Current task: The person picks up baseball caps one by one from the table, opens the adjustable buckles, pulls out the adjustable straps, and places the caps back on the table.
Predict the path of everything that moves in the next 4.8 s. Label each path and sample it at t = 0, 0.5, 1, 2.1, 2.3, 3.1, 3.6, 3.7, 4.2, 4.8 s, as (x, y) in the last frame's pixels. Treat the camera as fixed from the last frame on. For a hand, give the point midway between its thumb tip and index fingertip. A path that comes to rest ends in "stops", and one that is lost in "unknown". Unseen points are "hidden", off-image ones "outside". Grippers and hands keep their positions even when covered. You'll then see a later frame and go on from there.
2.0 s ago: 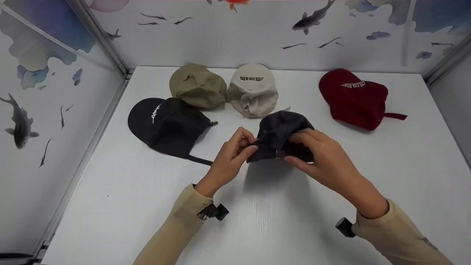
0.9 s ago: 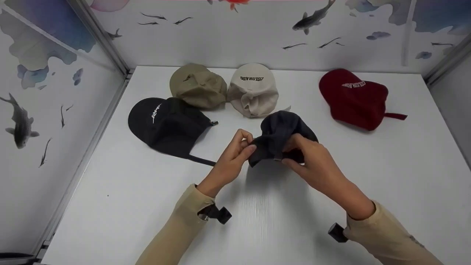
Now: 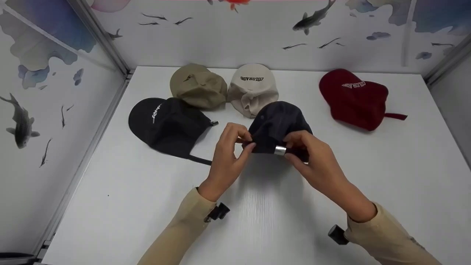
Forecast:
left hand: (257, 143) (274, 153) (277, 151) (274, 150) (272, 151) (272, 152) (269, 150) (269, 149) (269, 146) (273, 147)

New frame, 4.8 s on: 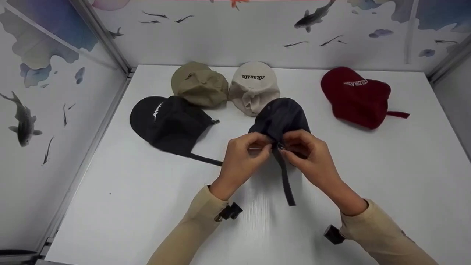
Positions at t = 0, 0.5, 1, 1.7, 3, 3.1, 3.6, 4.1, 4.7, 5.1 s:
navy blue baseball cap: (280, 122) (281, 122) (280, 122) (278, 123) (273, 125) (273, 125) (275, 125) (274, 126) (275, 128) (278, 132)
left hand: (274, 145) (273, 142) (278, 143) (278, 146) (268, 146) (271, 148) (274, 148) (260, 146) (261, 139) (270, 139)
right hand: (285, 147) (288, 146) (288, 146) (284, 149) (285, 150) (285, 149) (286, 150) (297, 148) (305, 149) (304, 149)

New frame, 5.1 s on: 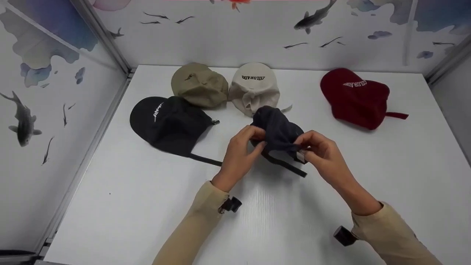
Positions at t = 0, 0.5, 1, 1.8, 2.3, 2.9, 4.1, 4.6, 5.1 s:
navy blue baseball cap: (278, 132) (284, 136) (292, 142) (294, 147) (297, 140) (302, 114) (303, 96) stops
left hand: (270, 139) (279, 145) (287, 150) (287, 158) (281, 157) (278, 157) stops
right hand: (304, 149) (301, 125) (296, 128) (306, 132) (316, 132) (319, 109) (338, 97) (372, 100) (378, 108)

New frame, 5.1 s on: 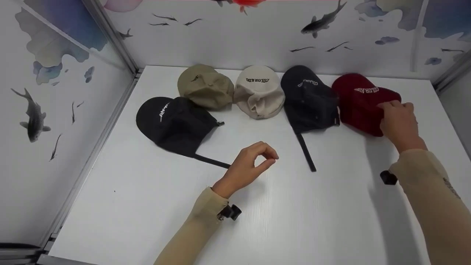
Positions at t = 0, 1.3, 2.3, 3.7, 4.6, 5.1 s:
dark red baseball cap: (365, 104) (372, 123) (326, 143) (294, 141) (286, 139) (285, 138)
left hand: (279, 160) (287, 156) (305, 144) (280, 137) (271, 132) (264, 125)
right hand: (384, 114) (392, 102) (334, 120) (310, 135) (305, 150) (309, 144)

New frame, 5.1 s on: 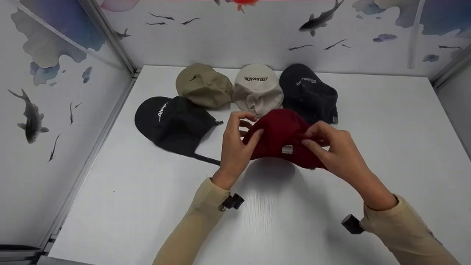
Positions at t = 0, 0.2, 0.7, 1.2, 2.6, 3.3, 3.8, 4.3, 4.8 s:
left hand: (263, 123) (263, 125) (274, 140) (274, 141) (282, 143) stops
right hand: (308, 142) (308, 140) (310, 139) (310, 139) (290, 147) (294, 147) (292, 149) (298, 144) (296, 145)

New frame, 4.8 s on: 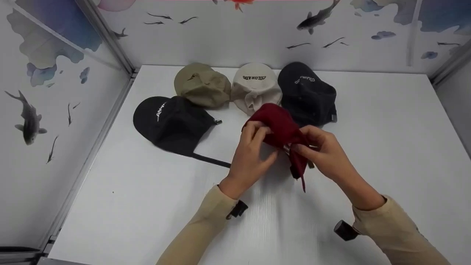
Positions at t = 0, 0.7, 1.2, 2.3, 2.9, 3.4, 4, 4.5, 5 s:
left hand: (278, 142) (275, 143) (266, 140) (282, 144) (278, 146) (269, 142) (259, 138) (254, 134) (265, 129)
right hand: (295, 144) (297, 144) (301, 142) (297, 143) (298, 143) (303, 142) stops

